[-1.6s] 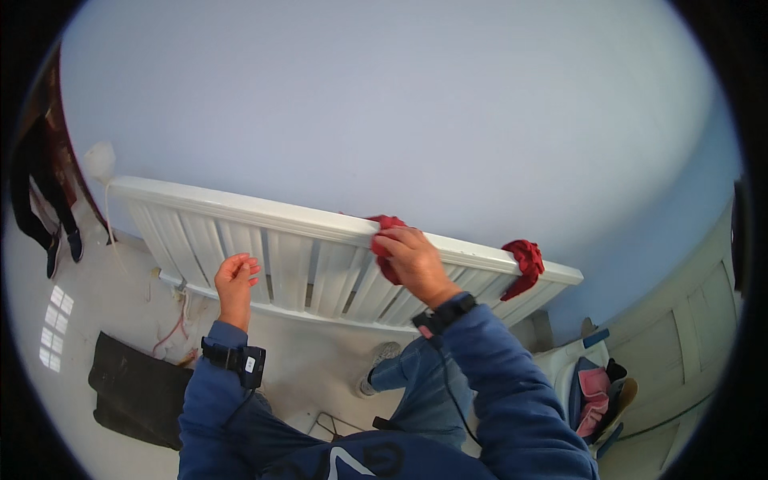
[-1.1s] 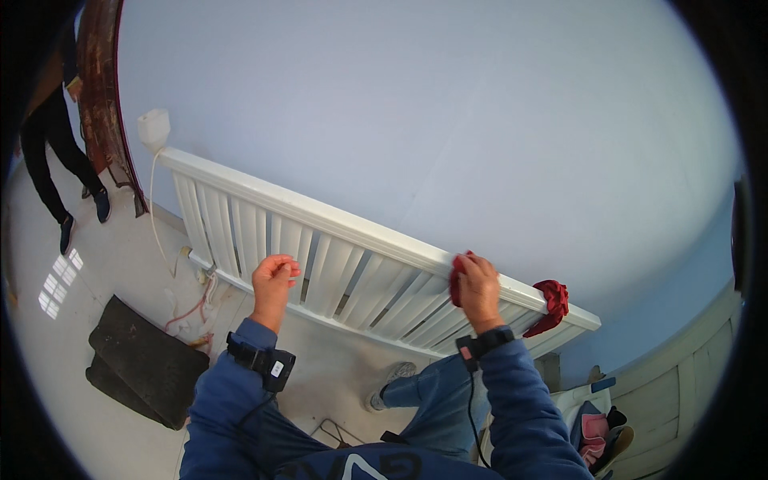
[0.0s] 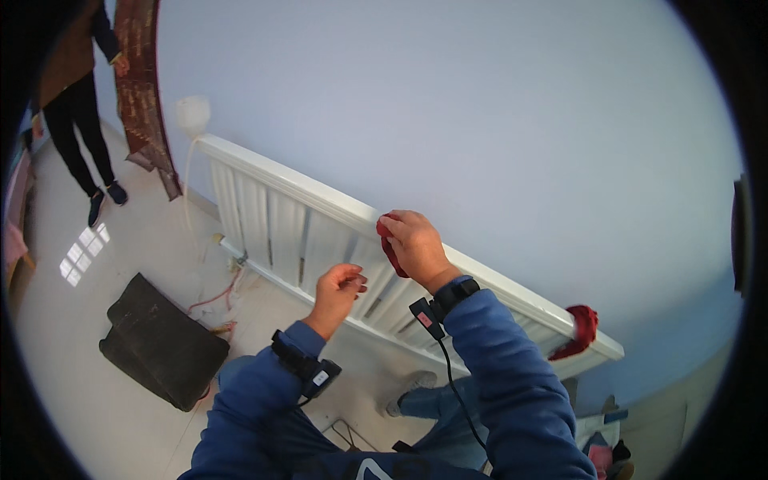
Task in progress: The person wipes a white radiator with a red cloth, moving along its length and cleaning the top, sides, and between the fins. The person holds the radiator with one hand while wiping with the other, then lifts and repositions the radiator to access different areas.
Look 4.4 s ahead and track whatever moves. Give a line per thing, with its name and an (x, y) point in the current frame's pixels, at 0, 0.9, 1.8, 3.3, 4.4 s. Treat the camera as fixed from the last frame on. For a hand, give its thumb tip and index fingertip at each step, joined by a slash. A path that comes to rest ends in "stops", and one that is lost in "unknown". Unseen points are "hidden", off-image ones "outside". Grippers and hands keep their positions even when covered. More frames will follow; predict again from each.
red cloth: (390, 244) (212, 165) (479, 287) (426, 378) (422, 242)
red cloth: (581, 329) (581, 329) (581, 329) (581, 329) (556, 328)
left hand: (358, 280)/(359, 271) (291, 273)/(291, 265) (328, 277)/(307, 243) (354, 221)/(365, 216) (428, 222)/(425, 203)
right hand: (393, 238)/(385, 223) (204, 149)/(203, 148) (479, 284)/(475, 264) (434, 359)/(426, 342) (528, 296)/(535, 288)

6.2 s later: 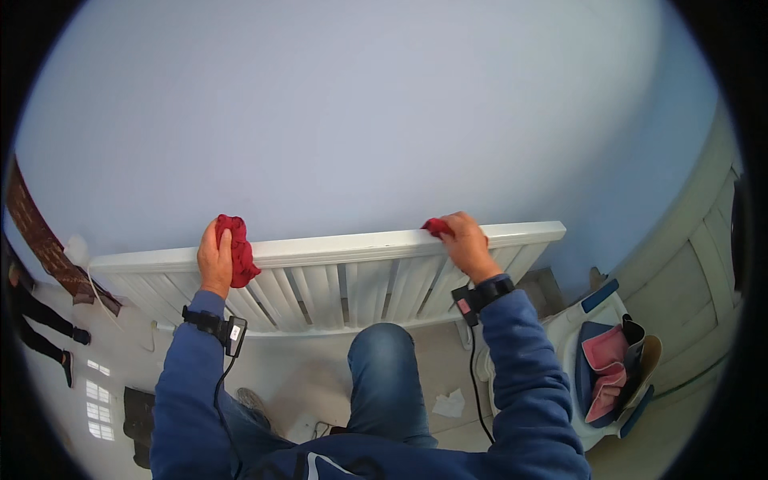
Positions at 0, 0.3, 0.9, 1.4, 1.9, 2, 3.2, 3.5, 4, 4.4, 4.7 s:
red cloth: (238, 250) (239, 249) (240, 249) (238, 250) (240, 247) (242, 247) (285, 307) (265, 333) (263, 330) (263, 327) (275, 315)
red cloth: (438, 227) (374, 243) (492, 241) (552, 220) (544, 229) (546, 229) (543, 237) stops
left hand: (224, 232)/(217, 219) (227, 230)/(220, 217) (227, 230)/(219, 219) (224, 230)/(217, 220) (229, 228)/(223, 218) (230, 228)/(226, 219) (232, 294)/(227, 298) (234, 295)/(232, 295) (262, 352)/(252, 315) (263, 339)/(261, 315) (232, 317)/(238, 306)
right hand: (443, 232)/(440, 224) (381, 248)/(374, 235) (499, 227)/(497, 217) (558, 218)/(558, 214) (547, 223)/(549, 209) (548, 222)/(548, 207) (343, 263)/(326, 262) (295, 308)/(284, 301) (267, 324)/(258, 305) (280, 333)/(289, 296) (276, 315)/(273, 283)

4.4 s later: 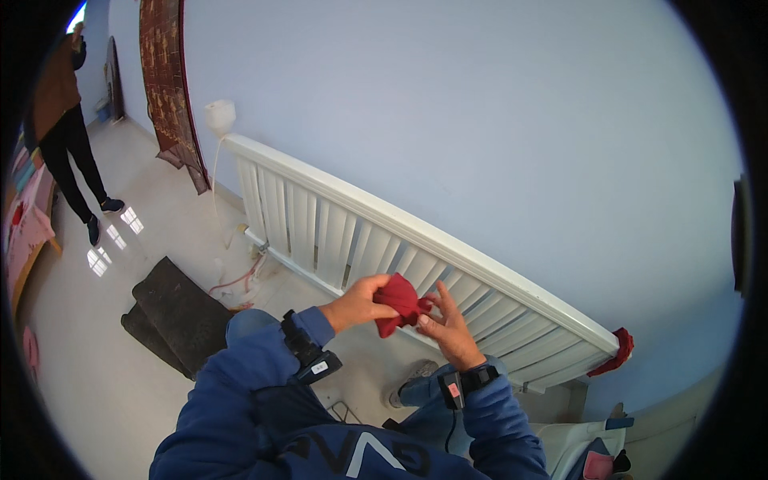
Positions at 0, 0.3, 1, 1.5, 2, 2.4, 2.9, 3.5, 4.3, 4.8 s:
red cloth: (400, 302) (424, 300) (303, 178) (234, 151) (235, 152) (236, 154) (239, 155) (239, 159) (277, 171) (483, 280)
left hand: (397, 313)/(406, 292) (376, 278)/(380, 271) (358, 269)/(357, 265) (301, 253)/(301, 252) (301, 254)/(304, 256) (301, 255)/(303, 257) (300, 251)/(303, 254) (304, 250)/(306, 252) (305, 245)/(306, 246) (308, 254)/(308, 253)
right hand: (419, 317)/(431, 290) (429, 301)/(437, 273) (308, 192)/(300, 161) (239, 157)/(230, 141) (238, 155)/(229, 145) (237, 153)/(229, 144) (240, 156)/(233, 147) (245, 155)/(234, 152) (280, 174)/(271, 161) (484, 296)/(482, 270)

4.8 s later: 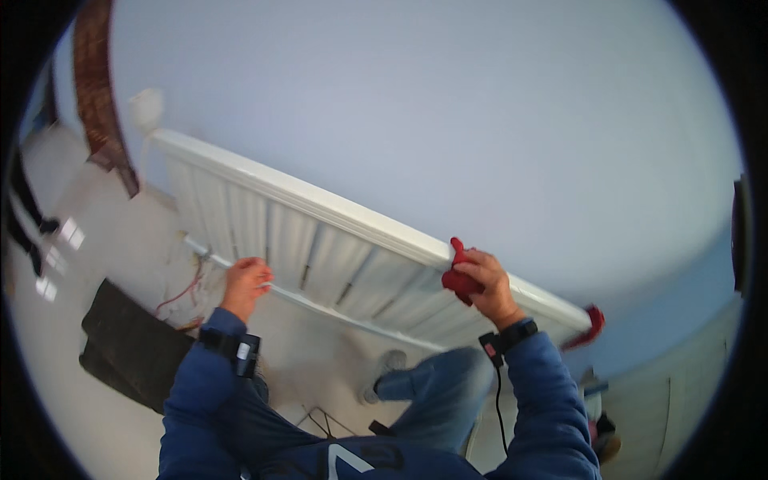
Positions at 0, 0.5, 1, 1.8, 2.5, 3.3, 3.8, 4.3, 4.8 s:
red cloth: (461, 275) (537, 310) (569, 323) (403, 251) (303, 200) (334, 274) (285, 271) (279, 292) (340, 323)
left hand: (260, 261)/(259, 260) (330, 241)/(337, 210) (343, 236)/(353, 206) (343, 252)/(362, 209) (271, 227)/(255, 201) (231, 221)/(223, 207) (235, 225)/(229, 212) (238, 231)/(234, 220) (243, 234)/(241, 226)
right hand: (461, 290)/(460, 266) (532, 311)/(542, 294) (570, 322)/(572, 313) (413, 264)/(413, 249) (314, 207)/(303, 177) (339, 292)/(327, 286) (294, 292)/(288, 282) (282, 304)/(277, 294) (350, 332)/(340, 320)

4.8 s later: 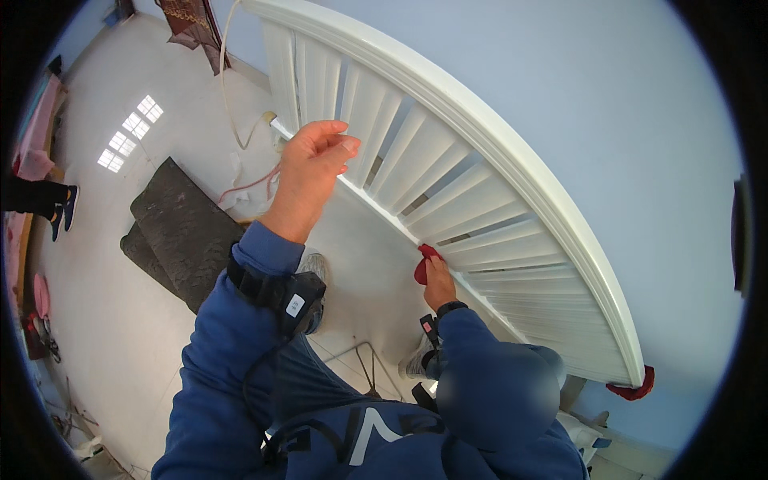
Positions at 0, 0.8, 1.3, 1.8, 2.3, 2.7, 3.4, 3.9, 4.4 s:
red cloth: (425, 263) (540, 336) (482, 310) (465, 293) (516, 366) (491, 319) (510, 335) (532, 353) (496, 340)
left hand: (348, 140)/(346, 127) (456, 161)/(470, 128) (545, 162)/(538, 152) (535, 155)/(527, 146) (528, 142)/(516, 133) (521, 134)/(509, 128) (514, 127)/(502, 121) (511, 125)/(495, 121) (504, 120)/(487, 117)
right hand: (431, 277)/(426, 260) (543, 350)/(552, 314) (481, 323)/(487, 304) (457, 301)/(458, 286) (524, 365)/(525, 364) (488, 319)/(498, 317) (511, 334)/(516, 333) (521, 354)/(535, 352) (495, 345)/(508, 337)

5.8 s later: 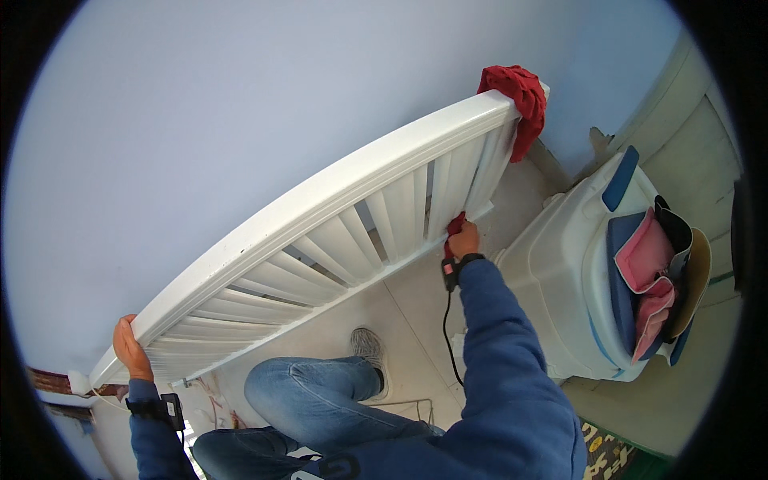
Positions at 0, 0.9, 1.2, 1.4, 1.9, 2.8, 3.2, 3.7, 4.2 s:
red cloth: (454, 230) (467, 201) (489, 147) (463, 212) (468, 220) (455, 194) (242, 245) (172, 290) (306, 188)
left hand: (122, 321)/(134, 323) (123, 320)/(135, 321) (126, 317)/(137, 318) (126, 315)/(137, 317) (124, 320)/(136, 321) (132, 316)/(142, 317) (138, 311)/(145, 312) (142, 305)/(146, 303) (142, 306)/(146, 301)
right hand: (454, 229)/(458, 219) (466, 196)/(469, 183) (488, 151)/(500, 139) (462, 213)/(469, 203) (467, 221)/(472, 214) (446, 208)/(461, 185) (288, 254)/(257, 242) (192, 296)/(176, 290) (341, 193)/(313, 181)

